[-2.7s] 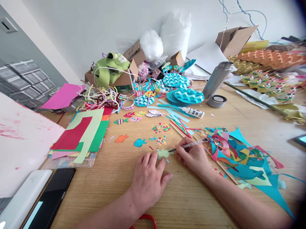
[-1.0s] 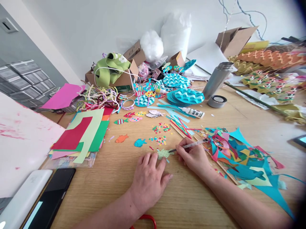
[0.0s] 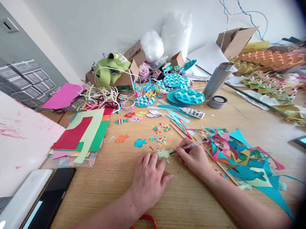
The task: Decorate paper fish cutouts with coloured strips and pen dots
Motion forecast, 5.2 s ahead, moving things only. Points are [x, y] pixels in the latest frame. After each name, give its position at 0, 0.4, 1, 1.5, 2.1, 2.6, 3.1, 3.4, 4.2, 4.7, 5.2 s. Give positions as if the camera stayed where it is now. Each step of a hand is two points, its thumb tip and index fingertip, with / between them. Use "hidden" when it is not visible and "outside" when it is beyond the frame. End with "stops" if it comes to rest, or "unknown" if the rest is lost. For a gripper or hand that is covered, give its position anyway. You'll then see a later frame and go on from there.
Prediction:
light green paper fish: [164, 154] [165, 152] [164, 154] [164, 154] [164, 154] [164, 154] [165, 155] [160, 144] [151, 96] [144, 99] [142, 98]
clear pen with black cap: [190, 146] [196, 146] [189, 146] [193, 146] [193, 149] [183, 153] [189, 154] [195, 148] [178, 96] [192, 85] [188, 88]
left hand: [171, 174]/[166, 160] [170, 174]/[165, 157] [158, 165]/[159, 166] [156, 164]/[159, 165] [156, 165]/[162, 163] [157, 159]/[154, 152] [156, 159]/[156, 158] [155, 149]/[153, 148] [148, 91]/[153, 95] [141, 97]/[138, 102] [139, 91]/[140, 97]
right hand: [175, 148]/[179, 152] [179, 144]/[184, 150] [179, 144]/[182, 147] [182, 142]/[184, 145] [183, 140]/[180, 138] [172, 147]/[170, 145] [178, 145]/[176, 144] [178, 139]/[177, 136] [159, 89]/[163, 86] [175, 78]/[172, 79] [163, 90]/[164, 88]

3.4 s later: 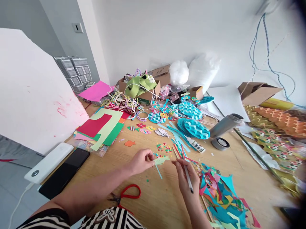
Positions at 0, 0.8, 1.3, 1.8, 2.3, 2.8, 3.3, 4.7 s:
light green paper fish: [161, 160] [167, 123] [161, 123] [160, 123] [159, 121] [160, 122] stops
clear pen with black cap: [187, 175] [187, 133] [199, 130] [195, 133] [185, 138] [186, 141] stops
left hand: [156, 163]/[154, 161] [167, 123]/[169, 125] [160, 122]/[156, 124] [161, 119]/[159, 123] [161, 120]/[162, 121] [162, 122]/[164, 124] stops
right hand: [176, 162]/[176, 160] [175, 122]/[178, 120] [188, 120]/[186, 118] [177, 126]/[179, 124] [169, 126]/[170, 128] [170, 128]/[169, 131] stops

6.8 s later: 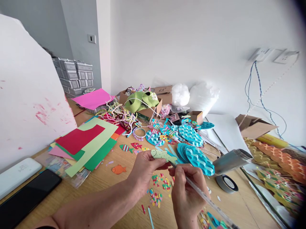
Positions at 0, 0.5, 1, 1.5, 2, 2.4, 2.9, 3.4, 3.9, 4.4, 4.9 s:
light green paper fish: [163, 155] [163, 155] [163, 157] [164, 157] [164, 158] [164, 159] [164, 159] [164, 159] [165, 159] [167, 159] [168, 159]
clear pen with black cap: [202, 195] [205, 196] [190, 182] [209, 186] [200, 184] [198, 184] [198, 184] [198, 184] [200, 185] [204, 187] [202, 185]
left hand: [170, 160]/[171, 159] [170, 160]/[170, 159] [173, 160]/[171, 157] [166, 150]/[167, 152] [167, 151]/[168, 156] [166, 152]/[168, 157] [167, 153]/[169, 158] [168, 154]/[169, 158] [168, 153]/[169, 158] [169, 153]/[170, 156] [170, 154]/[170, 157]
right hand: [179, 167]/[178, 172] [182, 167]/[186, 174] [175, 156]/[177, 155] [194, 160]/[193, 151] [174, 162]/[175, 162] [173, 162]/[173, 162] [173, 162]/[173, 162] [173, 162]/[173, 162] [175, 163]/[175, 163] stops

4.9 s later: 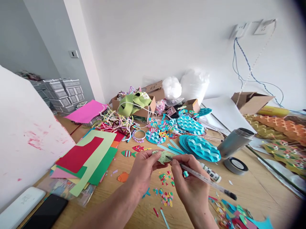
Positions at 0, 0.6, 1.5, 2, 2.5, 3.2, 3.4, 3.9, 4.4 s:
light green paper fish: [165, 157] [164, 157] [166, 156] [166, 156] [166, 156] [166, 156] [166, 156] [157, 157] [152, 169]
clear pen with black cap: [201, 177] [206, 182] [196, 179] [196, 178] [196, 179] [196, 179] [201, 183] [204, 176] [198, 170]
left hand: [166, 152]/[167, 155] [165, 152]/[168, 154] [162, 151]/[166, 153] [163, 151]/[166, 152] [163, 151]/[166, 151] [163, 152]/[166, 152] [163, 151]/[166, 152] [151, 153]/[154, 154] [143, 167]/[146, 162]
right hand: [173, 160]/[173, 162] [176, 161]/[176, 163] [169, 163]/[169, 167] [168, 163]/[170, 167] [169, 163]/[170, 167] [169, 162]/[170, 167] [171, 163]/[171, 167] [185, 151]/[180, 150] [177, 150]/[175, 151]

